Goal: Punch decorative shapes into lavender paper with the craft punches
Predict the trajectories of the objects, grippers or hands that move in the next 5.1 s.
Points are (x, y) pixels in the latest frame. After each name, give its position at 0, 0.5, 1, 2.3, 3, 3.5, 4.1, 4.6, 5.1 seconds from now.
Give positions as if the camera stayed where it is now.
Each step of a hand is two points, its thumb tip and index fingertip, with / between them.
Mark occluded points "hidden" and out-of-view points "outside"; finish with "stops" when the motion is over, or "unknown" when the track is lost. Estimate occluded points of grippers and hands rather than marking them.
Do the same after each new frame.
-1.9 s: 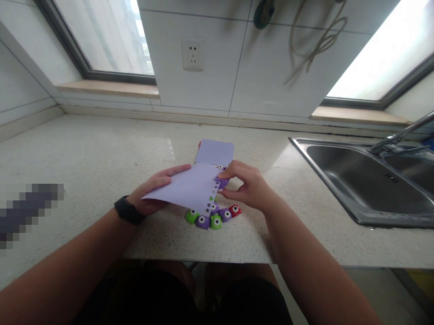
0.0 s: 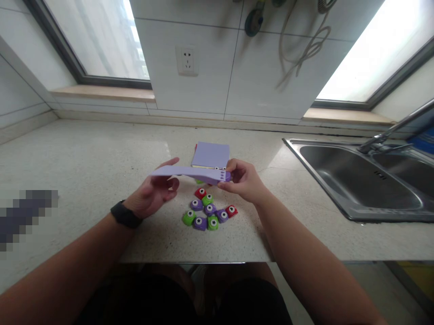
lavender paper sheet: (191, 173) (193, 165) (184, 198) (176, 196) (180, 190) (182, 176) (189, 165) (186, 160) (182, 157)
purple craft punch: (226, 177) (222, 179) (223, 188) (217, 192) (221, 188) (219, 186) (226, 169) (226, 169) (226, 175)
left hand: (153, 189)/(178, 162) (177, 176)/(181, 170) (179, 187)/(180, 178) (175, 185)/(177, 176) (173, 179)/(179, 175) (174, 174)/(177, 170) (176, 172)/(178, 166) (175, 171)/(176, 167) (172, 170)/(173, 166)
right hand: (217, 188)/(227, 177) (216, 188)/(226, 178) (217, 193)/(221, 189) (212, 197)/(216, 195) (216, 195)/(221, 189) (214, 195)/(220, 186) (223, 169)/(226, 169) (223, 167)/(222, 166) (226, 168)/(228, 178)

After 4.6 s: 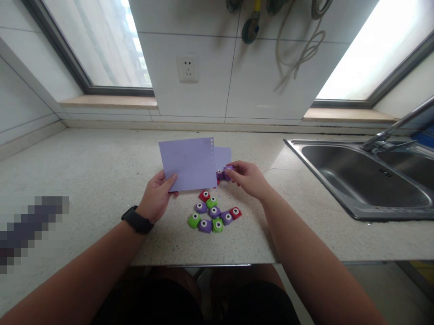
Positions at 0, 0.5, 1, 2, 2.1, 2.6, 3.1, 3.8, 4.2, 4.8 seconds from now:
purple craft punch: (229, 172) (229, 178) (229, 182) (228, 183) (227, 182) (223, 184) hidden hidden hidden hidden
right hand: (225, 170)/(225, 169) (229, 170)/(231, 180) (229, 176)/(230, 184) (229, 177)/(228, 186) (229, 176)/(227, 183) (225, 182)/(223, 181) (214, 192)/(211, 192) (217, 200)/(215, 198) (221, 191)/(218, 196) (221, 197)/(221, 198)

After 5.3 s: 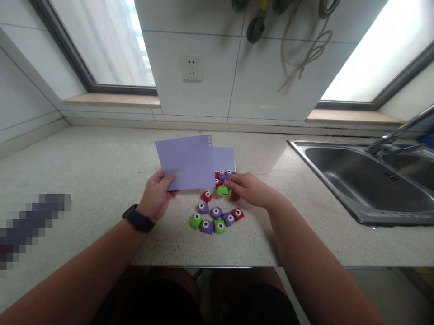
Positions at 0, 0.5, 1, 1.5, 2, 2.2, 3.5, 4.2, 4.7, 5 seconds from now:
green craft punch: (222, 190) (225, 174) (231, 165) (234, 164) (229, 171) (224, 173) (223, 175) (223, 176) stops
right hand: (224, 183)/(228, 193) (227, 177)/(228, 169) (229, 175)/(233, 162) (231, 171)/(235, 159) (225, 179)/(227, 168) (222, 178)/(221, 174) (222, 177)/(220, 176) (222, 176)/(220, 177) (220, 182)/(220, 177) (219, 187)/(222, 178)

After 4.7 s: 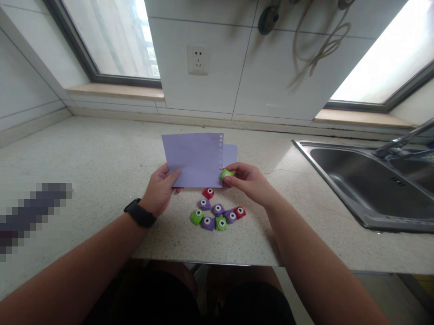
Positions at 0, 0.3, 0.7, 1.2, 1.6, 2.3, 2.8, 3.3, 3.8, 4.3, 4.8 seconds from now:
lavender paper sheet: (195, 161) (195, 164) (196, 169) (196, 175) (195, 166) (194, 170) (195, 174) (195, 173) (194, 175) (196, 170) (197, 171)
right hand: (224, 180)/(224, 174) (223, 184)/(225, 175) (223, 185)/(222, 174) (222, 186)/(222, 175) (222, 185)/(221, 176) (223, 188)/(220, 177) (223, 190)/(221, 180) stops

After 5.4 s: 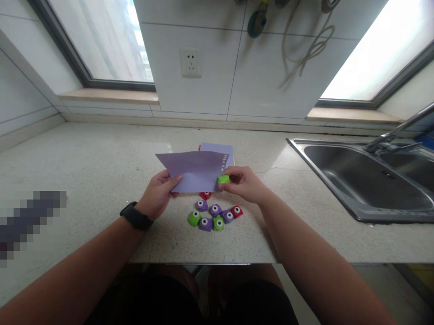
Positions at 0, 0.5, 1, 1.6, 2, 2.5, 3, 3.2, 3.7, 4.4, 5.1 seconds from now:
lavender paper sheet: (195, 170) (203, 152) (193, 161) (185, 200) (183, 196) (182, 195) (179, 194) (181, 193) (183, 183) (191, 155) (191, 155)
green craft punch: (224, 180) (223, 173) (223, 181) (225, 186) (225, 188) (226, 189) (224, 190) (225, 189) (224, 186) (236, 165) (235, 164)
left hand: (183, 177)/(184, 173) (176, 172)/(180, 173) (184, 179)/(173, 157) (184, 188)/(186, 178) (187, 188)/(188, 178) (186, 187)/(186, 180) (185, 189)/(185, 184) (187, 187)/(187, 182) (189, 185)/(188, 181) (183, 175)/(187, 178) (183, 174)/(187, 179)
right hand: (219, 187)/(219, 184) (218, 177)/(221, 179) (218, 186)/(219, 180) (220, 194)/(215, 185) (218, 197)/(216, 186) (219, 196)/(218, 188) (217, 196)/(217, 190) (217, 195)/(218, 189) (217, 195)/(218, 186) (228, 172)/(229, 162) (231, 164)/(233, 162)

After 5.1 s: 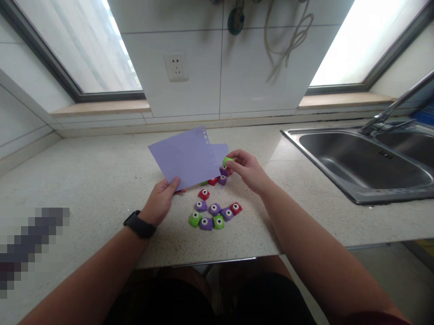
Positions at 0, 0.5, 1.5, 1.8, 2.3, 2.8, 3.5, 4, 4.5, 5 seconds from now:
green craft punch: (228, 162) (230, 161) (219, 187) (215, 185) (210, 186) stops
red craft punch: (204, 194) (204, 194) (204, 194) (204, 194) (204, 194) (204, 194) (217, 194) (220, 197) (220, 197) (220, 200)
right hand: (225, 162)/(227, 160) (231, 152)/(229, 162) (218, 187)/(217, 184) (220, 188)/(221, 186) (221, 193)/(212, 192) (216, 197)/(205, 189) (218, 198)/(224, 195) (221, 195)/(221, 197) (221, 199)/(222, 198) (227, 216)/(221, 211)

